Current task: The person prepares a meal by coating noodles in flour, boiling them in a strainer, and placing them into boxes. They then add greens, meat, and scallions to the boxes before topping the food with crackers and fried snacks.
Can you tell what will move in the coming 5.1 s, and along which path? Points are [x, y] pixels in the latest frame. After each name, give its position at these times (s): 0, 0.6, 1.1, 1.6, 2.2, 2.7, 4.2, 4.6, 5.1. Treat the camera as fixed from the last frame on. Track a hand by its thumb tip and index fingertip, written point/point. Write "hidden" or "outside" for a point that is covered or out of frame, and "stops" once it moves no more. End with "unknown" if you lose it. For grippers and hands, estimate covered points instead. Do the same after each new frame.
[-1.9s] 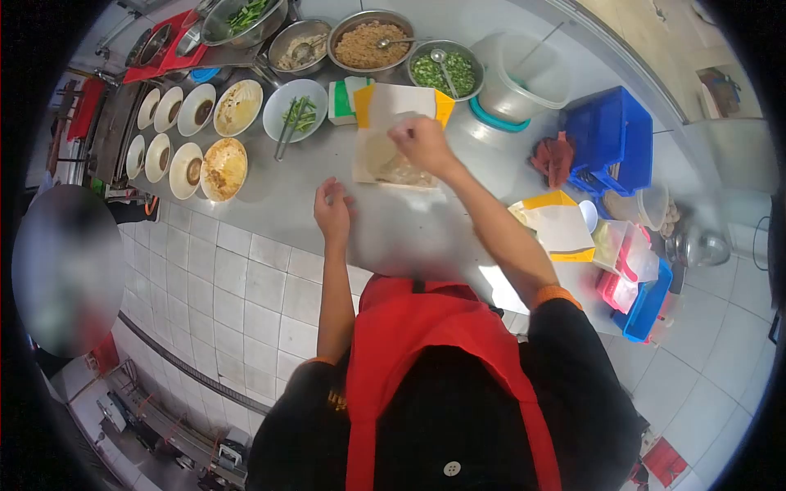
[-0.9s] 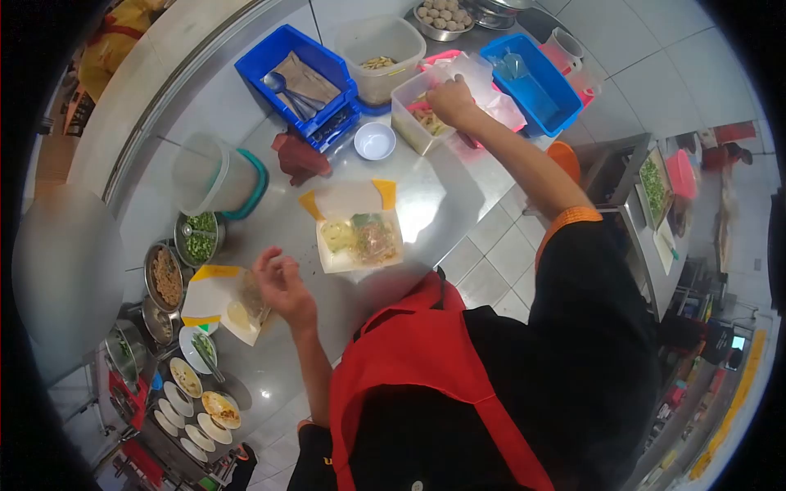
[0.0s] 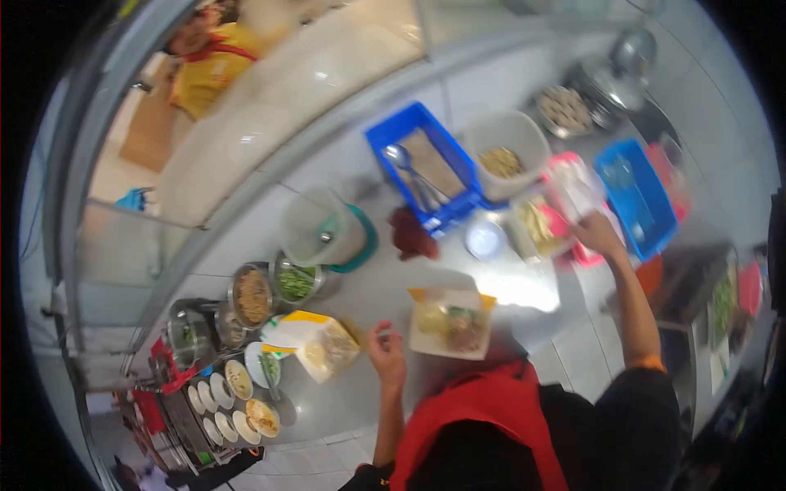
pink plastic scoop: [556, 223] [556, 229] [556, 225] [556, 220] [560, 218] [546, 225] [579, 217] [562, 238] [433, 338]
left hand: [395, 329]/[388, 321] [378, 325]/[371, 318] [376, 327]/[376, 330] [381, 325]/[376, 324] [373, 327]/[371, 332] [335, 311]/[310, 298] [353, 347]/[332, 335] [371, 349]/[352, 336] [389, 358]/[382, 345]
right hand: [573, 226]/[579, 228] [574, 228]/[576, 233] [573, 224]/[576, 230] [582, 227]/[580, 226] [582, 228]/[581, 231] [569, 235]/[570, 240] [598, 235]/[600, 237] [586, 256]/[585, 264] [457, 352]/[452, 344]

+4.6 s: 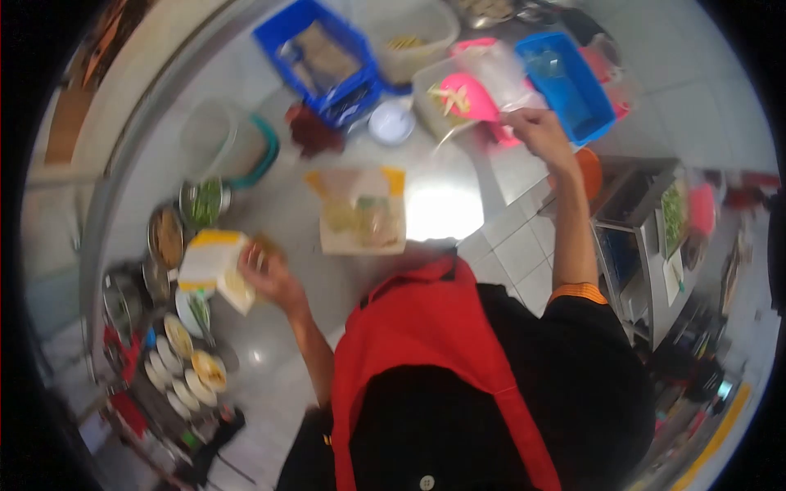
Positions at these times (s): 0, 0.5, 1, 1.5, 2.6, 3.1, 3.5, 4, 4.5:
pink plastic scoop: [474, 102] [340, 236] [469, 96] hidden [455, 105] [479, 89] [491, 90] [460, 95] [229, 300]
left hand: [273, 253]/[251, 242] [302, 266]/[293, 253] [296, 293]/[286, 282] [296, 303]/[282, 295] [290, 288]/[277, 276] [288, 292]/[275, 280] [286, 292]/[274, 280] [270, 298]/[259, 290] [256, 368]/[248, 368]
right hand: [504, 116]/[505, 128] [370, 244]/[364, 235] [496, 98]/[503, 98] [474, 85]/[481, 88] [481, 115]/[486, 114] [505, 103]/[502, 106] [513, 101]/[517, 105] [496, 108]/[495, 116] [247, 293]/[248, 289]

